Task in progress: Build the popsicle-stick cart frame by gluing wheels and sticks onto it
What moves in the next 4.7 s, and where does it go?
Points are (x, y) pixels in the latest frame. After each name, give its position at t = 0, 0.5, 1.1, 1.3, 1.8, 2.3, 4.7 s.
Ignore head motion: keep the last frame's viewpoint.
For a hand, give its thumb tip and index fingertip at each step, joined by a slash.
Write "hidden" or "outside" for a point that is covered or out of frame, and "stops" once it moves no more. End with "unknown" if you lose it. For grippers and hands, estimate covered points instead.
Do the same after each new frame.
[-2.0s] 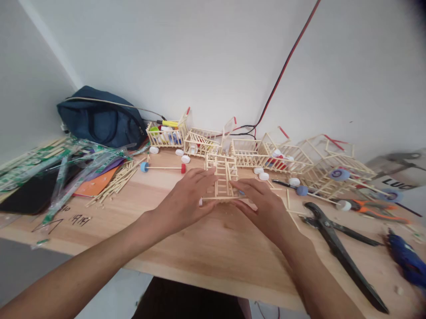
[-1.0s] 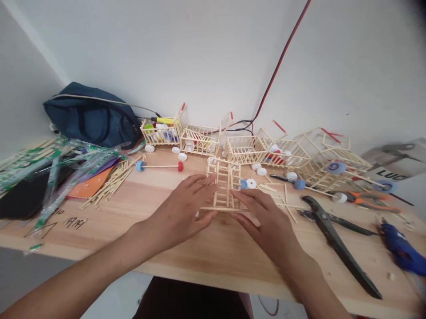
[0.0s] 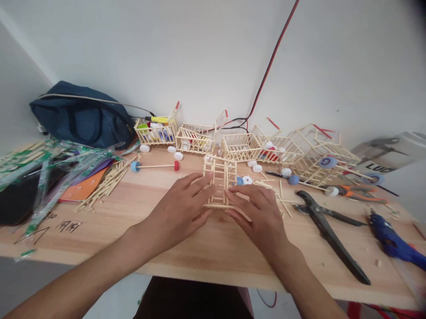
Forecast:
blue hot glue gun: (390, 238) (390, 238) (390, 238) (390, 238) (390, 238) (390, 238) (384, 215)
left hand: (208, 206)/(220, 190) (213, 213)/(218, 190) (225, 209)/(228, 192) (224, 208)/(228, 194) (219, 207)/(225, 204) (221, 206)/(224, 206) (197, 200)/(206, 199)
right hand: (229, 207)/(226, 194) (230, 207)/(226, 194) (227, 207)/(227, 194) (228, 206)/(228, 194) (230, 207)/(230, 194) (250, 204)/(248, 189) (359, 232)/(346, 242)

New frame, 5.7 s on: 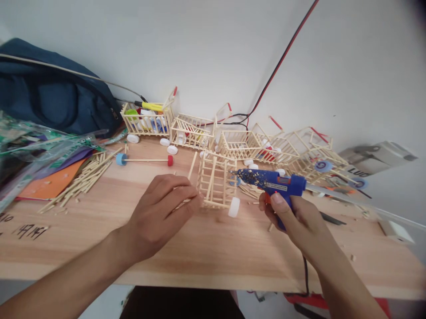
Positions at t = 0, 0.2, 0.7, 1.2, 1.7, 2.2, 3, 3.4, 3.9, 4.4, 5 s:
blue hot glue gun: (276, 185) (275, 185) (273, 183) (274, 183) (274, 184) (275, 185) (276, 186) (277, 186) (276, 186) (277, 186) (285, 187)
right hand: (269, 197)/(264, 209) (267, 196)/(264, 208) (266, 195)/(263, 206) (267, 195)/(266, 210) (268, 194)/(274, 216) (267, 197)/(276, 218) (269, 198)/(281, 221) (269, 198)/(281, 222) (269, 199)/(281, 221) (269, 200)/(280, 220) (279, 198)/(270, 209)

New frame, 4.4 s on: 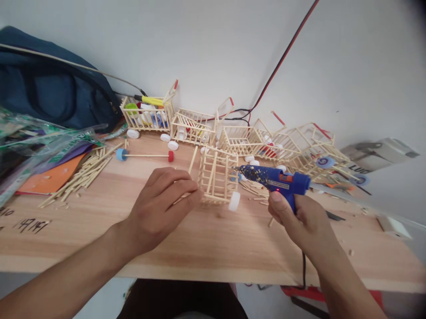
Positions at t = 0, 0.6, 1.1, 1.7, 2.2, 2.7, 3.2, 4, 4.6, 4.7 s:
blue hot glue gun: (280, 181) (289, 181) (292, 175) (257, 171) stops
right hand: (271, 195)/(281, 215) (281, 193)/(271, 204) (283, 184)/(271, 200) (251, 181)/(257, 202) (250, 181)/(262, 202) stops

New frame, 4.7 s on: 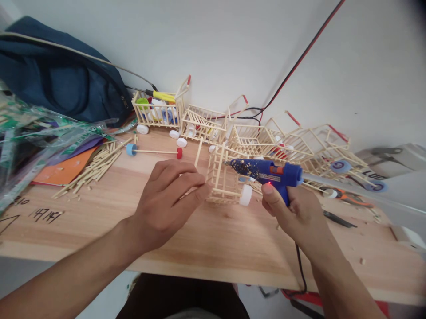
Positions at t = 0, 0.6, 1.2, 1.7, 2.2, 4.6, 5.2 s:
wooden stick cart frame with white wheels: (225, 175) (225, 175) (225, 176) (225, 176) (225, 176) (239, 183) (236, 179)
blue hot glue gun: (272, 175) (273, 175) (272, 176) (272, 175) (275, 177) (407, 256) (403, 254)
left hand: (203, 191)/(211, 193) (203, 192)/(212, 193) (204, 191)/(213, 193) (202, 192)/(212, 194) (203, 191)/(212, 193) (227, 205)/(237, 208) (234, 209)/(244, 208)
right hand: (262, 185)/(276, 207) (264, 187)/(277, 209) (262, 188)/(279, 211) (263, 188)/(279, 210) (267, 189)/(275, 208) (387, 230)/(374, 214) (249, 206)/(250, 205)

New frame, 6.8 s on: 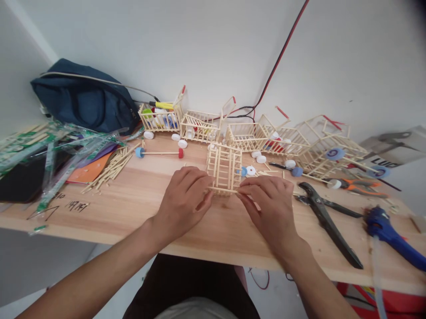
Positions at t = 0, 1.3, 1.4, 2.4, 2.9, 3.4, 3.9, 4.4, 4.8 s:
left hand: (209, 190)/(217, 182) (210, 195)/(220, 182) (210, 195)/(220, 182) (209, 193)/(220, 180) (210, 193)/(221, 179) (210, 193)/(220, 180) (200, 186)/(221, 177) (197, 162)/(221, 166) (199, 163)/(217, 171)
right hand: (240, 191)/(240, 194) (240, 192)/(240, 195) (239, 192)/(240, 195) (239, 193)/(239, 195) (236, 194)/(235, 187) (236, 188)/(232, 176) (242, 184)/(231, 176) (242, 185)/(230, 176) (247, 183)/(232, 174)

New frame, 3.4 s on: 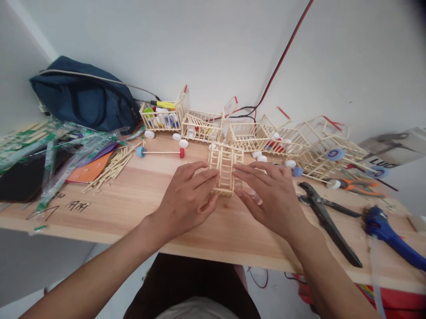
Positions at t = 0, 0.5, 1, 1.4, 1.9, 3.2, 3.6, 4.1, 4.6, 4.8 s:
left hand: (213, 193)/(223, 180) (202, 186)/(223, 176) (199, 162)/(223, 166) (202, 163)/(220, 171) (207, 164)/(217, 173) (205, 168)/(219, 168) (205, 168)/(219, 168) (207, 169)/(220, 171) (219, 178)/(221, 170) (220, 181)/(220, 169)
right hand: (238, 188)/(234, 176) (244, 184)/(233, 176) (245, 185)/(232, 176) (250, 183)/(234, 174) (245, 182)/(233, 172) (239, 185)/(231, 172) (240, 183)/(231, 172) stops

